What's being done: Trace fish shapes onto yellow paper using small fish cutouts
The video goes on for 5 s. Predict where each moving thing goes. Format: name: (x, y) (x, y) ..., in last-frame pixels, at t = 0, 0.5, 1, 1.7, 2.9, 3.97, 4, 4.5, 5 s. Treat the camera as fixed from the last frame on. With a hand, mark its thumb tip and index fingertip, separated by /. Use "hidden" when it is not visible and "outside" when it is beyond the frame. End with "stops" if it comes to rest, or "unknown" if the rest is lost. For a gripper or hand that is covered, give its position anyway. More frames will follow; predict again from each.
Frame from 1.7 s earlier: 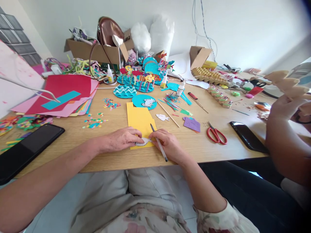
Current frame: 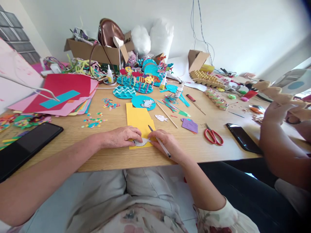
translucent pen with black ends: (159, 141) (159, 141) (159, 142) (173, 143) (151, 146) stops
long white paper fish cutout: (142, 142) (142, 142) (141, 142) (141, 142) (135, 142) stops
left hand: (134, 143)/(143, 146) (134, 143)/(142, 145) (136, 139)/(142, 146) (136, 140)/(143, 146) (135, 142)/(133, 146) stops
right hand: (152, 142)/(148, 139) (152, 141)/(148, 139) (151, 141)/(148, 140) (158, 138)/(153, 141) (138, 146)/(135, 146) stops

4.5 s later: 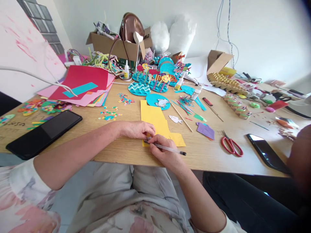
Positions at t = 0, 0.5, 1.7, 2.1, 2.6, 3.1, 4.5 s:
translucent pen with black ends: (165, 148) (166, 148) (167, 148) (166, 148) (172, 148) (173, 149) (176, 147)
left hand: (148, 140)/(148, 144) (147, 141)/(148, 144) (148, 141)/(148, 144) (148, 141)/(148, 145) (147, 140)/(154, 144) stops
right hand: (152, 145)/(148, 145) (152, 145)/(149, 145) (153, 146)/(149, 145) (153, 146)/(149, 145) (158, 147)/(155, 148) (159, 148)/(156, 148) (164, 147)/(162, 148)

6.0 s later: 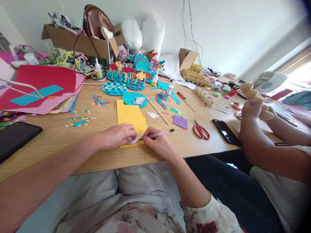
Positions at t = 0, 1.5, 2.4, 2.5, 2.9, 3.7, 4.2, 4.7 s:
translucent pen with black ends: (156, 135) (158, 136) (158, 136) (158, 137) (161, 138) (164, 138) (162, 138) (159, 134)
left hand: (130, 140)/(132, 142) (129, 140)/(136, 143) (129, 140)/(136, 143) (129, 141)/(136, 143) (131, 140)/(141, 142) (133, 141)/(142, 142) (133, 141)/(142, 142) (130, 140)/(139, 141)
right hand: (145, 138)/(144, 139) (146, 138)/(145, 139) (147, 138)/(146, 140) (147, 139)/(146, 140) (150, 140)/(149, 141) (152, 140)/(151, 141) (150, 139)/(150, 140) (147, 137)/(146, 138)

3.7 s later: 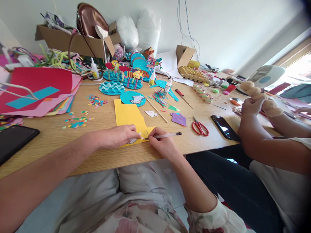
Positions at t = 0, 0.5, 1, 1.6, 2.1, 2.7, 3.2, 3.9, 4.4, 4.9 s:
translucent pen with black ends: (163, 136) (161, 136) (157, 132) (158, 132) (158, 132) (158, 132) (157, 130) (157, 131) (155, 132) (157, 129)
right hand: (150, 138)/(150, 139) (149, 138)/(149, 139) (146, 135)/(145, 136) (148, 134)/(147, 136) (148, 133)/(147, 135) (147, 134)/(147, 135) (147, 132)/(146, 133) (146, 131)/(146, 133) (144, 133)/(144, 135) (146, 132)/(145, 132)

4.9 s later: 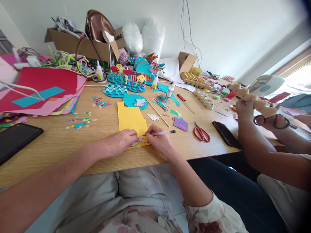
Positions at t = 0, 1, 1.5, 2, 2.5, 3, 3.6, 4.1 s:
translucent pen with black ends: (159, 133) (155, 135) (151, 133) (150, 134) (148, 132) (145, 133) (142, 131) (140, 132)
left hand: (134, 141)/(139, 144) (134, 142)/(137, 145) (132, 143)/(141, 145) (128, 145)/(138, 146) (129, 148)/(137, 145) (127, 148)/(136, 144) (127, 150)/(133, 145) (127, 152)/(134, 146)
right hand: (149, 135)/(148, 136) (145, 137)/(144, 138) (140, 136)/(140, 138) (140, 137)/(139, 138) (137, 136)/(136, 137) (136, 137)/(134, 138) (135, 137)/(133, 137) (131, 138)/(129, 139)

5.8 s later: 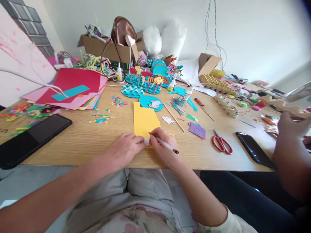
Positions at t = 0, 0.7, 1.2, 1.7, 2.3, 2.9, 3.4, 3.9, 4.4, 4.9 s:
translucent pen with black ends: (164, 143) (162, 145) (156, 143) (155, 145) (157, 141) (156, 143) (156, 144) (182, 148) (166, 145) (164, 145)
long white paper fish cutout: (147, 142) (143, 143) (140, 143) (140, 143) (141, 143) (141, 143) (140, 143) (146, 142) stops
left hand: (140, 146)/(148, 145) (138, 137)/(142, 142) (137, 138)/(141, 142) (137, 138)/(140, 142) (137, 139)/(141, 141) (137, 139)/(140, 141) (137, 139)/(140, 142) (138, 137)/(143, 141) (139, 141)/(144, 140) (140, 142)/(145, 139)
right hand: (153, 137)/(151, 136) (146, 144)/(144, 145) (142, 143)/(140, 145) (142, 144)/(140, 145) (143, 141)/(142, 143) (142, 143)/(141, 145) (143, 144)/(140, 145) (164, 136)/(161, 135) (158, 143)/(153, 136) (158, 143)/(151, 137)

